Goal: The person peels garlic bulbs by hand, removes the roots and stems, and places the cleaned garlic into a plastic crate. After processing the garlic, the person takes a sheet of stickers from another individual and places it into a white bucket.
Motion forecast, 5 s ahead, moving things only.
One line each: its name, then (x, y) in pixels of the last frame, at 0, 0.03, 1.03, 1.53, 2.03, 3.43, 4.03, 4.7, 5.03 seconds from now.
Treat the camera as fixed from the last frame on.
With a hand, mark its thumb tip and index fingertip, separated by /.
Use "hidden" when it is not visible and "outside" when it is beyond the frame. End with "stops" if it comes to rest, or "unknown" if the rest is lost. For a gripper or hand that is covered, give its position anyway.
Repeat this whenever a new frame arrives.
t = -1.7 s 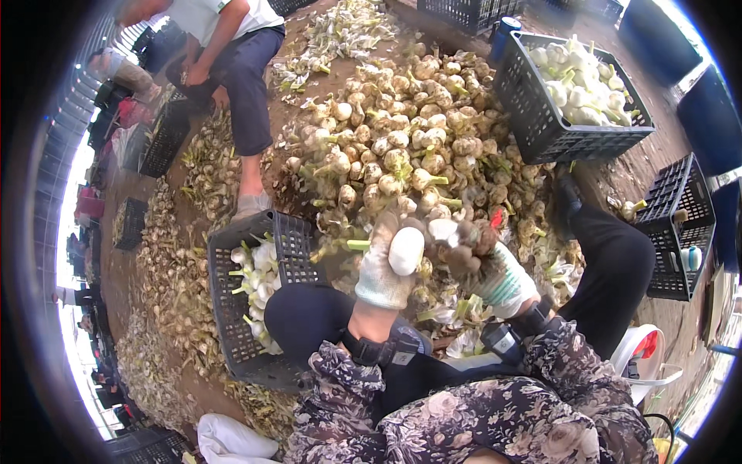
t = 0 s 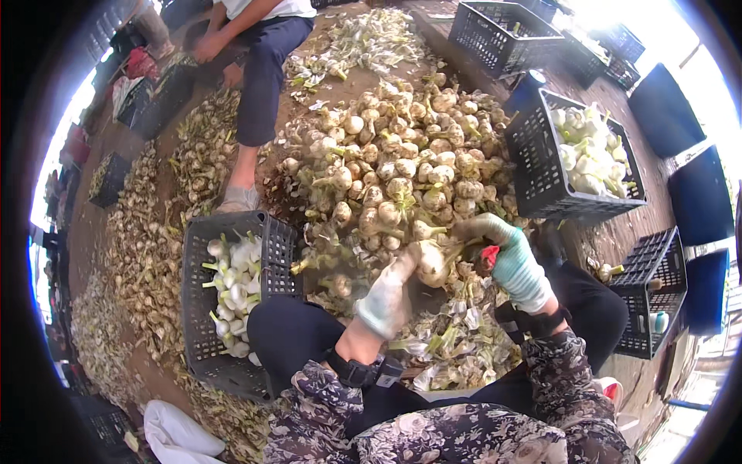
small red-handled knife: (488, 255) (499, 253) (450, 308) (508, 278) (541, 244) (528, 247) (482, 274) (475, 264) (503, 261)
garlic bulb with stem: (431, 263) (438, 262) (419, 278) (438, 285) (451, 285) (463, 274) (445, 272) (438, 271) (438, 286)
left hand: (410, 248)/(426, 240) (422, 250)/(443, 243) (388, 248)/(425, 246) (449, 310)/(452, 267) (451, 307)/(464, 257) (470, 300)/(456, 244) (458, 295)/(433, 240) (425, 254)/(440, 257) (418, 248)/(447, 247)
right hand: (476, 237)/(468, 217) (483, 237)/(476, 214) (449, 294)/(448, 276) (473, 284)/(468, 273) (533, 253)/(517, 256) (505, 250)/(487, 249) (467, 273)/(465, 264) (452, 273)/(455, 260) (484, 263)/(452, 266)

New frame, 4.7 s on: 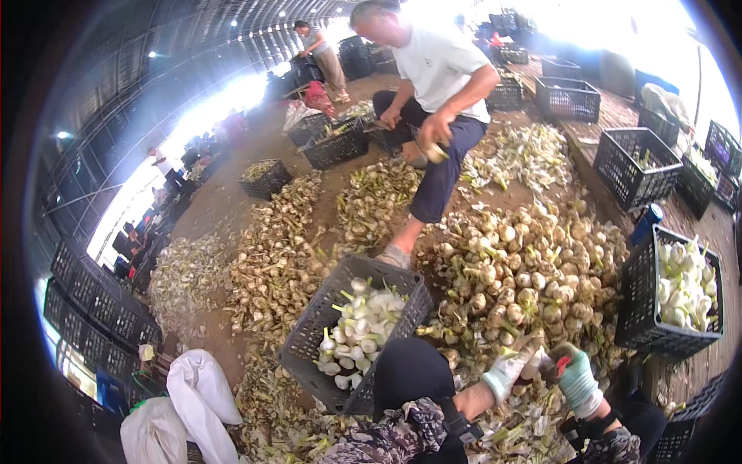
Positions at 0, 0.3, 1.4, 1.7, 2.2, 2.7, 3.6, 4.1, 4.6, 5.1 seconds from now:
small red-handled knife: (562, 363) (583, 356) (561, 372) (598, 346) (545, 388) (600, 349) (578, 370) (588, 372) (557, 379) (605, 357)
garlic bulb with stem: (533, 362) (531, 366) (537, 352) (524, 352) (528, 368) (588, 339) hidden hidden hidden hidden
left hand: (529, 346)/(539, 353) (529, 335)/(548, 340) (535, 351)/(537, 347) (516, 319)/(539, 327) (524, 335)/(543, 353) (521, 328)/(529, 318) (534, 342)/(555, 352) (550, 382)/(554, 341) (541, 366)/(548, 360) (546, 360)/(550, 347)
right hand: (544, 366)/(549, 357) (569, 354)/(547, 354) (546, 363)/(555, 351) (583, 358)/(569, 346) (542, 384)/(551, 351) (590, 339)/(589, 333) (566, 366)/(566, 351) (568, 358)/(562, 356) (556, 374)/(555, 361) (587, 366)/(579, 358)

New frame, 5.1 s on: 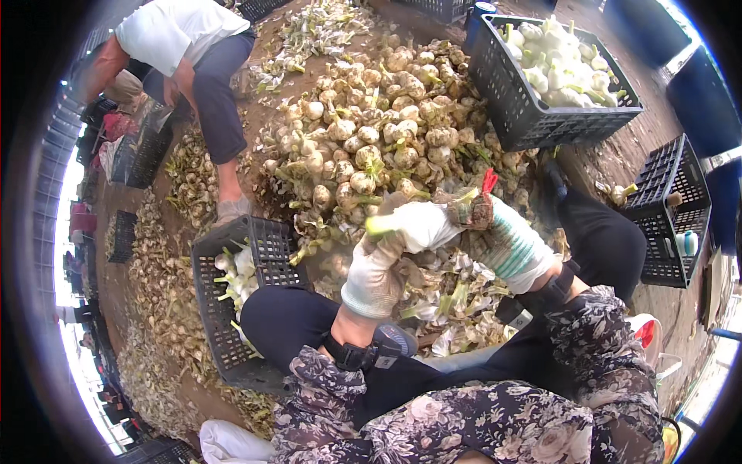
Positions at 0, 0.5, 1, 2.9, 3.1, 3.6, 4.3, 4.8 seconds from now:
small red-handled knife: (488, 183) (459, 261) (476, 214) (492, 205) (484, 187) (432, 250) (297, 146) (382, 175)
garlic bulb with stem: (415, 225) (411, 244) (425, 251) (407, 239) (394, 246) (405, 250) (207, 248) hidden
left hand: (397, 233)/(404, 206) (426, 261)/(407, 210) (428, 276)/(417, 224) (374, 220)/(413, 213) (371, 224)/(394, 216) (404, 229)/(395, 214) (364, 217)/(360, 208) (345, 226)/(342, 214)
right hand: (467, 208)/(450, 201) (458, 233)/(453, 234) (448, 225)/(443, 228) (442, 231)/(435, 230) (457, 188)/(456, 194) (424, 257)/(416, 218) (335, 196)/(315, 157) (437, 238)/(428, 215)

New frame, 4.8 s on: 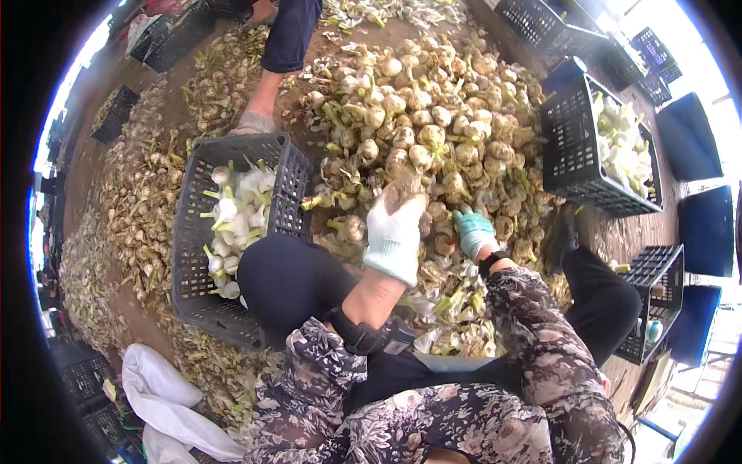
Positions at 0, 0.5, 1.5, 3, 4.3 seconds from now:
small red-handled knife: (501, 165) (546, 231) (534, 224) (549, 236) (541, 241)
garlic bulb with stem: (403, 191) (490, 211) (488, 223) (480, 239) (485, 239)
left hand: (422, 193)/(418, 179) (475, 214)/(492, 204) (490, 246)/(498, 204) (490, 259)/(483, 210) (490, 258)/(480, 215)
right hand: (455, 239)/(456, 214) (519, 216)/(493, 204) (517, 224)/(506, 215) (534, 241)/(522, 239) (510, 243)/(497, 232)

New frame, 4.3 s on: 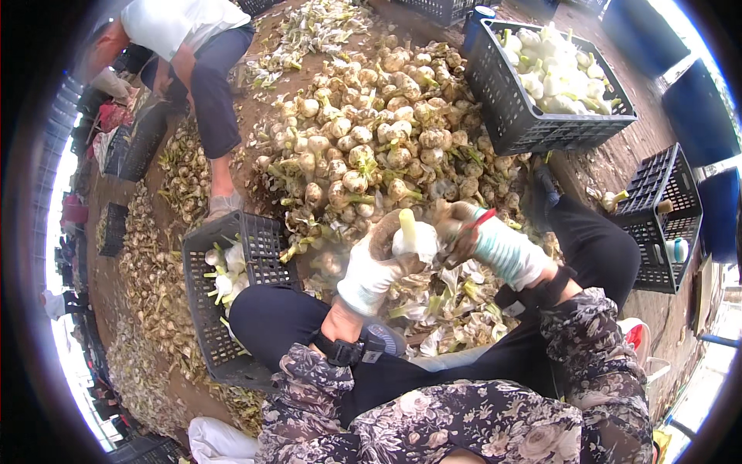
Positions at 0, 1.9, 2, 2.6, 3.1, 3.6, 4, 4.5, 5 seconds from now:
small red-handled knife: (481, 219) (414, 251) (437, 250) (418, 232) (452, 214) (471, 223) (451, 219) (445, 243) (476, 205)
garlic bulb with stem: (415, 241) (381, 250) (382, 248) hidden hidden hidden hidden hidden hidden
left hand: (420, 259)/(408, 218) (353, 219)/(378, 219) (354, 222)/(381, 222) (325, 217)/(323, 203) (380, 218)/(407, 220) (425, 247)/(398, 203) (409, 233)/(398, 205) (414, 232)/(401, 205) (402, 249)/(396, 202)
right hand: (444, 235)/(433, 227) (424, 235)/(418, 217) (417, 245)/(413, 202) (418, 234)/(423, 227) (442, 214)/(423, 200) (440, 214)/(437, 198) (435, 232)/(423, 214) (437, 230)/(435, 219) (453, 206)/(443, 204)

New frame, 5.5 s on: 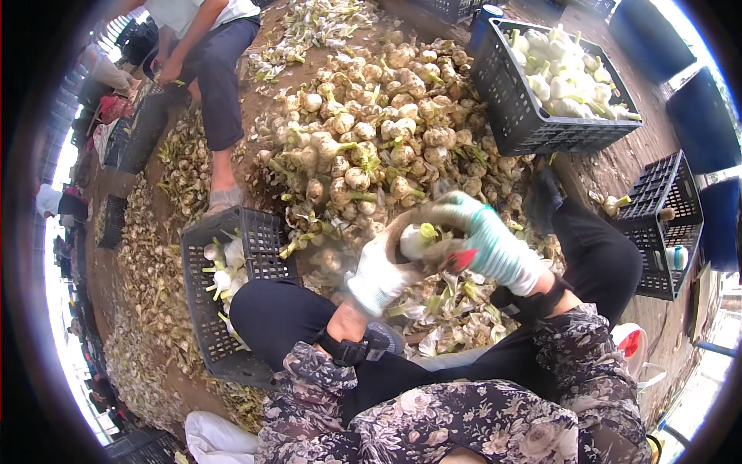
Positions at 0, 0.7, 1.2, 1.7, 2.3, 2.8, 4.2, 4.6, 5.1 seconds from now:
small red-handled knife: (461, 259) (498, 197) (500, 206) (484, 231) (471, 246) (486, 206) (470, 223) (459, 228) (448, 224)
garlic bulb with stem: (417, 241) (419, 236) (418, 239) (417, 241) (416, 238) (425, 242) (387, 240) (395, 244) (401, 242)
left hand: (431, 262)/(415, 215) (426, 273)/(420, 210) (429, 265)/(415, 216) (430, 261)/(413, 216) (431, 263)/(415, 214) (429, 274)/(419, 213) (342, 209)/(385, 207) (373, 215)/(394, 220) (387, 229)/(395, 225)
right hand: (431, 251)/(425, 216) (483, 186)/(455, 195) (454, 210)/(447, 209) (446, 230)/(445, 231) (441, 244)/(440, 210) (465, 219)/(448, 221) (447, 245)/(434, 236) (432, 236)/(429, 227) (409, 233)/(410, 230)

